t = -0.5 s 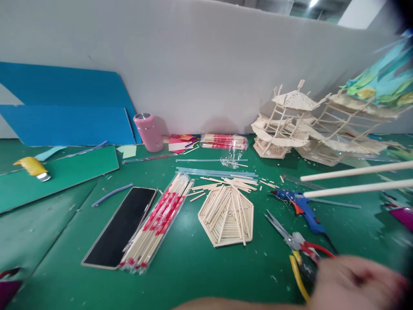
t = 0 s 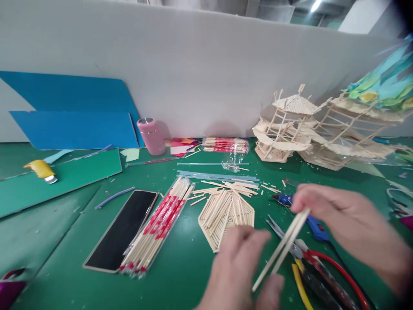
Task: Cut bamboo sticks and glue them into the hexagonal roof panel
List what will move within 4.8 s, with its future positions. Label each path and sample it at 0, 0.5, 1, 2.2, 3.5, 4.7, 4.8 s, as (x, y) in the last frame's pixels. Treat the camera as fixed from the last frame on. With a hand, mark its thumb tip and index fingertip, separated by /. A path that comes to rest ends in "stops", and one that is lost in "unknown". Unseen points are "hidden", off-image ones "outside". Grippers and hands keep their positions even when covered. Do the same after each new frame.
bunch of long bamboo sticks: (283, 247) (195, 223) (195, 212) (198, 215) (196, 214) (195, 211) (195, 211)
left hand: (280, 305)/(269, 255) (212, 206)/(216, 217) (219, 210)/(210, 212) (218, 210)/(210, 217) (212, 210)/(205, 217) (209, 207)/(203, 214) (209, 207)/(203, 214)
right hand: (305, 198)/(303, 216) (247, 204)/(242, 203) (236, 216)/(242, 210) (240, 215)/(241, 216) (231, 216)/(227, 216) (228, 213)/(223, 214) (225, 208)/(220, 209)

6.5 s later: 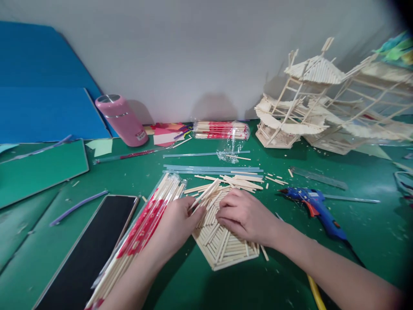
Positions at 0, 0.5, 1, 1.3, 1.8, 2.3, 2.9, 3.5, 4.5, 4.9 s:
bunch of long bamboo sticks: (182, 219) (184, 219) (185, 220) (184, 220) (185, 220) (184, 221) (182, 219) (185, 207) (176, 212) (162, 199)
chopstick pair in red-printed wrapper: hidden hidden hidden hidden hidden hidden hidden (159, 269) (167, 259) (167, 259)
left hand: (208, 208)/(198, 220) (208, 208)/(198, 223) (207, 208)/(195, 224) (207, 210)/(201, 225) (207, 209)/(194, 223) (206, 208)/(195, 222) (205, 205)/(197, 220) (202, 198)/(202, 213) (186, 187)/(194, 191) (170, 180)/(176, 186)
right hand: (220, 221)/(218, 222) (217, 210)/(212, 211) (219, 211)/(214, 212) (219, 211)/(214, 211) (219, 211)/(214, 211) (218, 210)/(214, 211) (217, 211)/(210, 209) (217, 210)/(212, 212) (227, 206)/(213, 205) (255, 180)/(245, 179)

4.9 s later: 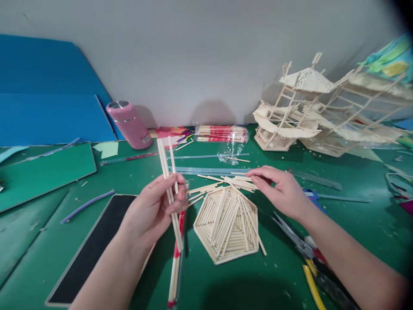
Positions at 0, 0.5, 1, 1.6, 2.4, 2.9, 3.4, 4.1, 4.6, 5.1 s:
bunch of long bamboo sticks: (170, 195) (162, 190) (162, 193) (167, 194) (188, 212) (202, 214) (202, 213) (202, 212) (207, 218) (207, 217)
left hand: (178, 178)/(183, 183) (172, 174)/(179, 180) (172, 175)/(179, 181) (177, 177)/(183, 185) (201, 192)/(199, 203) (212, 196)/(212, 209) (210, 195)/(213, 211) (210, 195)/(214, 210) (215, 199)/(217, 213) (214, 199)/(216, 214)
right hand: (254, 179)/(245, 179) (255, 213)/(251, 214) (243, 219)/(246, 206) (232, 216)/(223, 214) (229, 213)/(218, 210) (232, 213)/(221, 215) (240, 220)/(227, 223) (235, 219)/(223, 221) (235, 220)/(225, 223) (245, 224)/(234, 229)

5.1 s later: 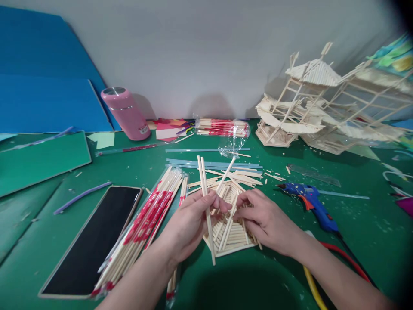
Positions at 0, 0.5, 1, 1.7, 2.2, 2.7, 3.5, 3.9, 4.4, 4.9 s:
bunch of long bamboo sticks: (207, 210) (208, 209) (207, 208) (174, 185) (183, 201) (189, 227) (185, 226) stops
hexagonal bamboo panel: (226, 218) (226, 218) (226, 218) (226, 218) (222, 219) (230, 240) stops
thin bamboo stick: hidden hidden hidden hidden hidden hidden hidden (225, 154) (218, 159) (212, 180)
left hand: (215, 192)/(217, 207) (216, 192)/(220, 208) (215, 190)/(218, 207) (181, 169)/(183, 181) (195, 178)/(193, 191) (198, 204)/(201, 223) (187, 197)/(191, 212) (187, 197)/(189, 212) (186, 197)/(189, 211) (186, 199)/(191, 214)
right hand: (245, 218)/(233, 223) (247, 218)/(235, 223) (263, 205)/(251, 208) (248, 210)/(253, 223) (250, 197)/(247, 201) (255, 197)/(251, 199) (234, 175)/(233, 177) (241, 168)/(236, 170) (235, 173)/(231, 175) (252, 169)/(246, 172)

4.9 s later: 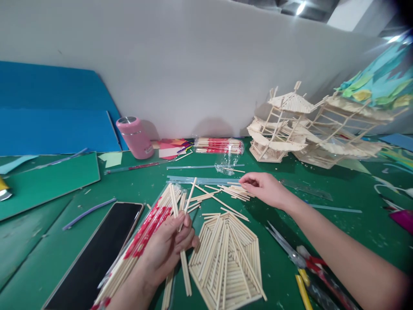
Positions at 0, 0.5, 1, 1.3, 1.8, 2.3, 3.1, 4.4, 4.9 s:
bunch of long bamboo sticks: (181, 240) (180, 244) (179, 245) (180, 242) (181, 239) (182, 238) (178, 243) (190, 274) (186, 266)
short bamboo stick: hidden hidden (235, 191) (248, 214) (250, 248) (249, 250) hidden hidden hidden
left hand: (185, 214)/(188, 228) (184, 214)/(188, 229) (185, 214)/(187, 229) (186, 215)/(188, 229) (187, 216)/(189, 229) (187, 216)/(190, 228) (184, 215)/(186, 230) (205, 237)/(212, 247) (198, 236)/(205, 245)
right hand: (244, 184)/(240, 187) (240, 196)/(239, 199) (238, 198)/(239, 197) (246, 217)/(251, 227) (255, 256)/(262, 267) (253, 254)/(262, 263) (240, 192)/(244, 196) (249, 242)/(242, 234) (240, 244)/(234, 234)

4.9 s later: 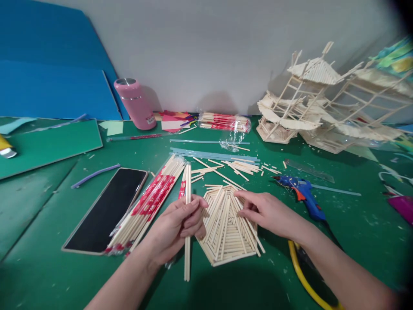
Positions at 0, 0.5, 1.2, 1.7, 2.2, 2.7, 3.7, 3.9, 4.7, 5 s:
bunch of long bamboo sticks: (188, 223) (188, 221) (188, 223) (189, 221) (188, 222) (189, 222) (213, 224) (213, 221) (187, 214) (190, 217)
left hand: (199, 200)/(206, 207) (199, 200)/(207, 207) (198, 201)/(206, 209) (199, 202)/(207, 208) (199, 201)/(205, 208) (199, 200)/(207, 208) (223, 200)/(233, 219) (222, 198)/(225, 210) (192, 189)/(199, 193) (197, 194)/(204, 199)
right hand: (239, 211)/(233, 202) (239, 211)/(231, 201) (239, 211)/(232, 202) (239, 212)/(234, 205) (238, 211)/(231, 200) (238, 211)/(231, 198) (215, 192)/(214, 197) (221, 186)/(219, 194) (236, 207)/(232, 200) (232, 215)/(228, 204)

